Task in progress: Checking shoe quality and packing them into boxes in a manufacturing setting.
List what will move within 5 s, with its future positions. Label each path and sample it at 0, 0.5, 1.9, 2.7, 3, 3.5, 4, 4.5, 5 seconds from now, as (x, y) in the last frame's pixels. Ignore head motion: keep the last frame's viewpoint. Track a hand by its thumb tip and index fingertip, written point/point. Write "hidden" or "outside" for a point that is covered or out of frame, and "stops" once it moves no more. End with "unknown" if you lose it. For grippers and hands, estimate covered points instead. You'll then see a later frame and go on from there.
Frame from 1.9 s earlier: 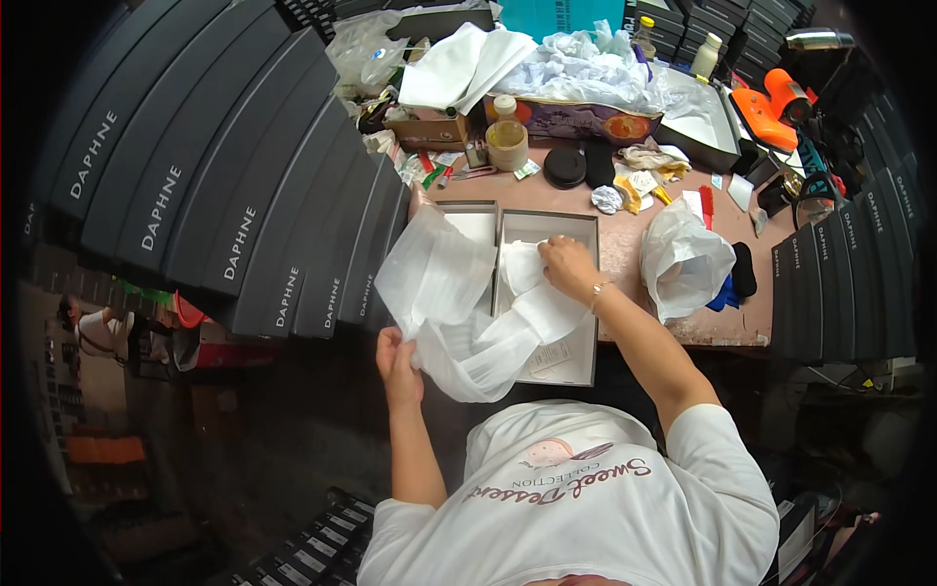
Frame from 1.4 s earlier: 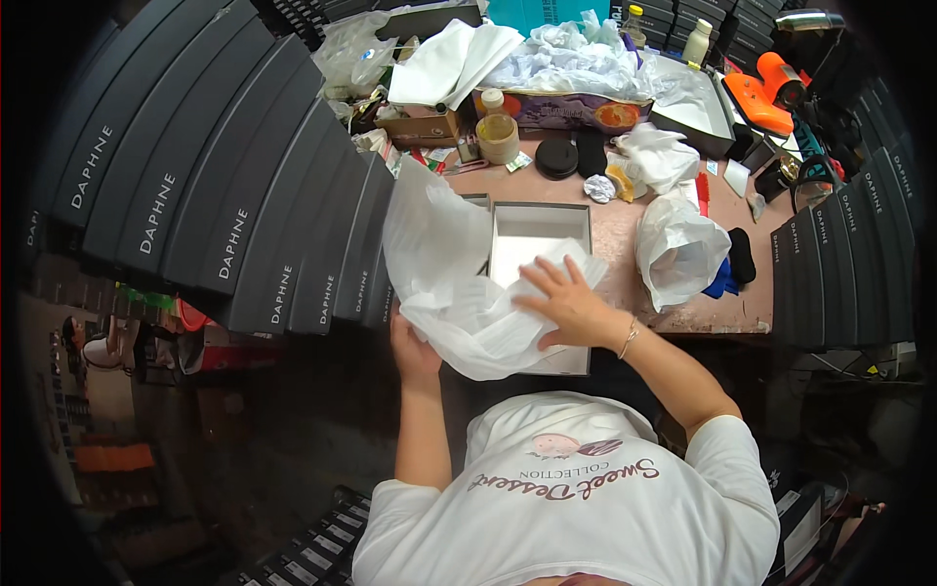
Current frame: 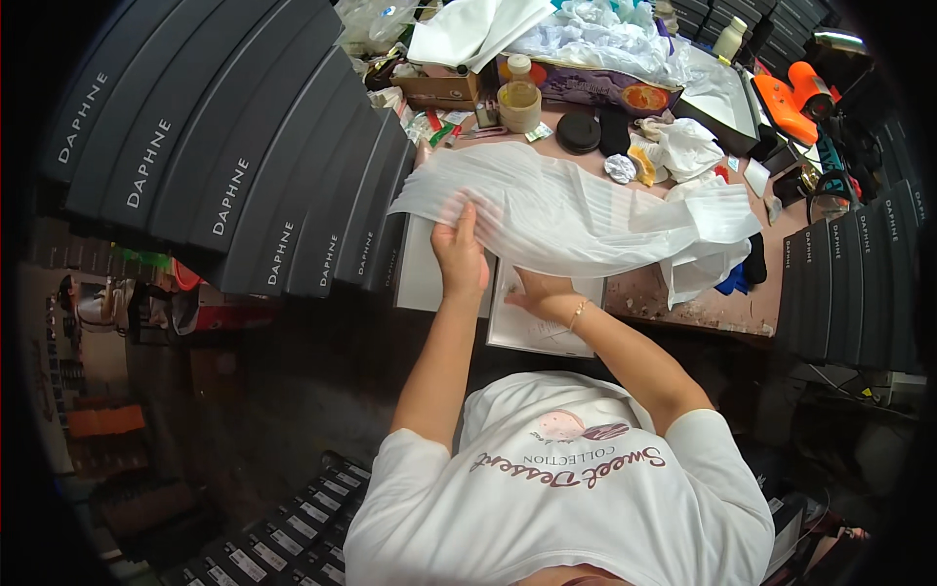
white foam wrapping sheet: (571, 217) (560, 223) (532, 249) (543, 253) (538, 233) (527, 248) (601, 287) (524, 274) (610, 253)
gray shoebox base: (542, 300) (542, 300) (542, 300) (542, 300) (542, 300) (542, 300) (542, 300) (546, 271) (606, 253)
small sachets and tags: (536, 311) (544, 305) (551, 258) (557, 274) hidden hidden hidden (543, 261) (606, 235)
left hand: (467, 205)/(469, 190) (470, 217)/(474, 203) (440, 288)/(447, 278) (549, 271)/(545, 238) (555, 273)/(554, 245) (559, 262)/(557, 234) (557, 261)/(554, 232) (510, 220)/(497, 203) (538, 224)/(556, 213)
right hand: (511, 291)/(514, 259) (558, 304)/(545, 291) (550, 272)/(550, 227) (622, 279)/(632, 248) (553, 280)/(564, 220) (571, 284)/(576, 268) (626, 400)/(616, 388) (598, 293)/(608, 265) (663, 287)/(678, 247)

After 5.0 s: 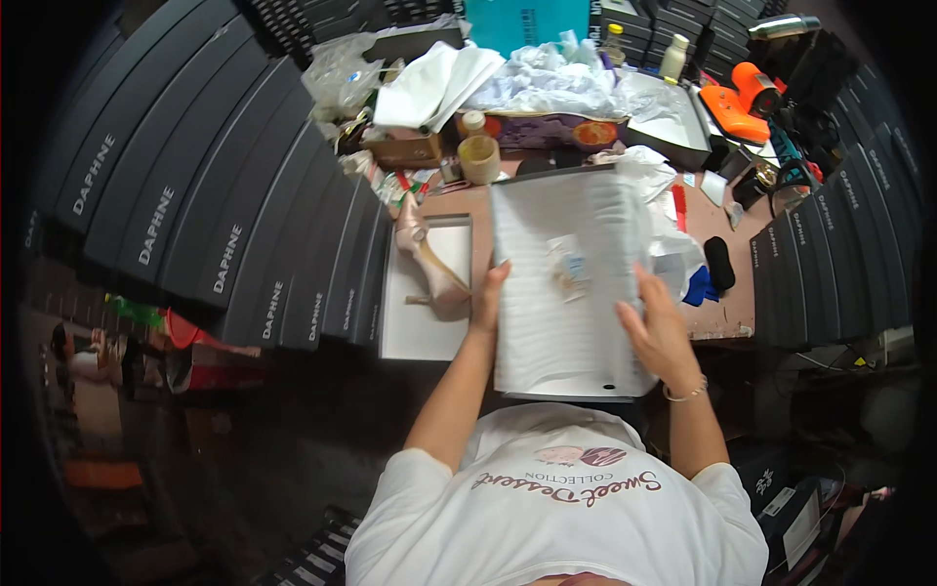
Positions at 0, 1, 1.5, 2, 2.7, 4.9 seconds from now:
white foam wrapping sheet: (571, 286) (550, 281) stops
gray shoebox base: (568, 286) (544, 298) stops
pink satin high-heeled shoe: (429, 262) (429, 262) (429, 262) (429, 262) (424, 254) (548, 272)
white fabric dust bag: (647, 167) (644, 180) (512, 292) (492, 339) (395, 399) (512, 284)
small sachets and tags: (567, 270) (539, 288) stops
left hand: (503, 268)/(521, 256) (515, 306)/(506, 281) (496, 279)/(493, 270) (463, 343)/(451, 305) (362, 394)/(357, 381) (440, 299)/(436, 282)
right hand: (624, 308)/(635, 270) (658, 167)/(658, 157) (543, 353)/(556, 319) (523, 311)/(515, 306) (436, 302)/(448, 271) (569, 360)/(555, 330)

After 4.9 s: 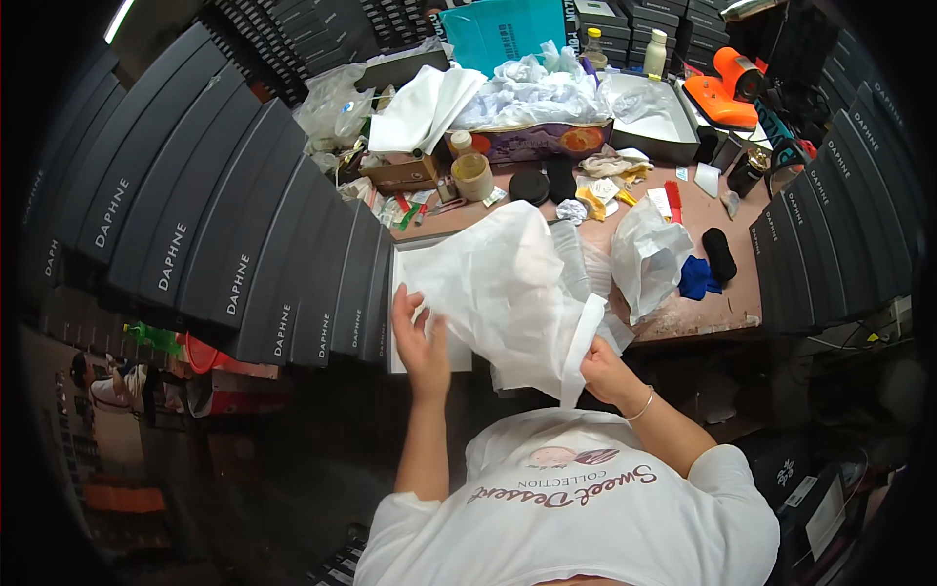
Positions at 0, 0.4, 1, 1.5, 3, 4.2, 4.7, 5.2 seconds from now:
white foam wrapping sheet: (581, 271) (581, 271) (581, 271) (581, 271) (554, 292) (537, 298) (550, 284) (541, 304)
pink satin high-heeled shoe: (539, 278) (576, 282) (733, 261) hidden (692, 252) stops
white fabric dust bag: (505, 293) (551, 285) (728, 246) (695, 242) stops
shoe wrapped in white bag: (649, 256) (649, 256) (649, 256) (650, 252) (518, 311) (522, 301) (530, 291) (526, 300)
left hand: (434, 313)/(430, 297) (566, 390)/(590, 374) (620, 381)/(627, 366) (595, 336)/(595, 317) (483, 229)/(478, 229) (519, 383)/(510, 383) (548, 341)/(537, 298) (480, 327)/(480, 318)
right hand: (566, 363)/(552, 335) (542, 359)/(549, 321) (710, 277)/(719, 253) (671, 211)/(669, 200) (535, 352)/(544, 324) (533, 350)/(543, 333) (549, 323)/(550, 309) (532, 347)/(526, 317)

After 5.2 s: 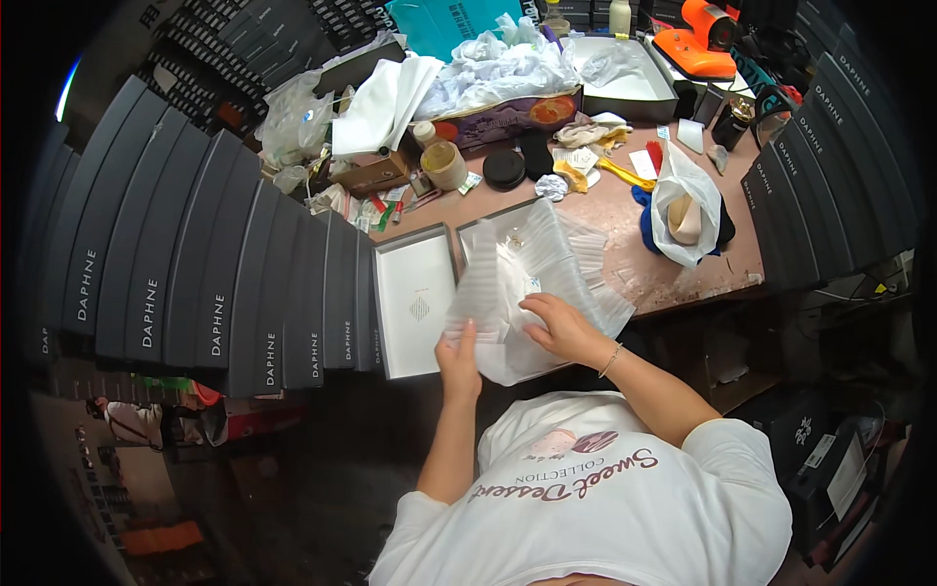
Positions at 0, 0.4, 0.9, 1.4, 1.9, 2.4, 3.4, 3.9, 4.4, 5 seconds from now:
white foam wrapping sheet: (530, 290) (489, 302) (537, 286) (560, 275) (563, 269) (563, 269) (563, 269) (562, 251) (507, 266) hidden
gray shoebox base: (523, 286) (523, 286) (523, 286) (523, 286) (523, 286) (523, 286) (523, 286) (523, 286) (523, 286) (512, 303)
gray shoebox lid: (417, 303) (417, 303) (417, 303) (417, 303) (417, 303) (417, 303) (417, 303) (422, 308) (406, 220) (505, 291)
pink satin high-heeled shoe: (684, 218) (684, 218) (684, 218) (684, 218) (692, 213) (589, 253) (516, 257) (524, 269) hidden hidden
white fabric dust bag: (685, 207) (685, 207) (685, 207) (685, 207) (693, 204) (580, 242) (513, 257) (518, 270) hidden hidden
shoe wrapped in white bag: (512, 290) (496, 310) (496, 312) (496, 312) (496, 312) (496, 312) (496, 312) (496, 312) hidden hidden
left hand: (471, 322)/(470, 312) (387, 337)/(391, 334) (521, 340)/(497, 304) (541, 329)/(509, 269) (536, 280)/(536, 252) (546, 244)/(586, 239) (531, 273)/(522, 269) (477, 351)/(463, 335) (409, 317)/(416, 305) (472, 356)/(469, 376)
right hand: (527, 336)/(516, 305) (522, 340)/(527, 320) (620, 281)/(633, 249) (681, 229)/(695, 197) (708, 163)/(703, 157) (594, 227)/(597, 213) (538, 328)/(540, 285) (569, 249)/(569, 222) (491, 336)/(480, 294) (546, 303)/(552, 280)

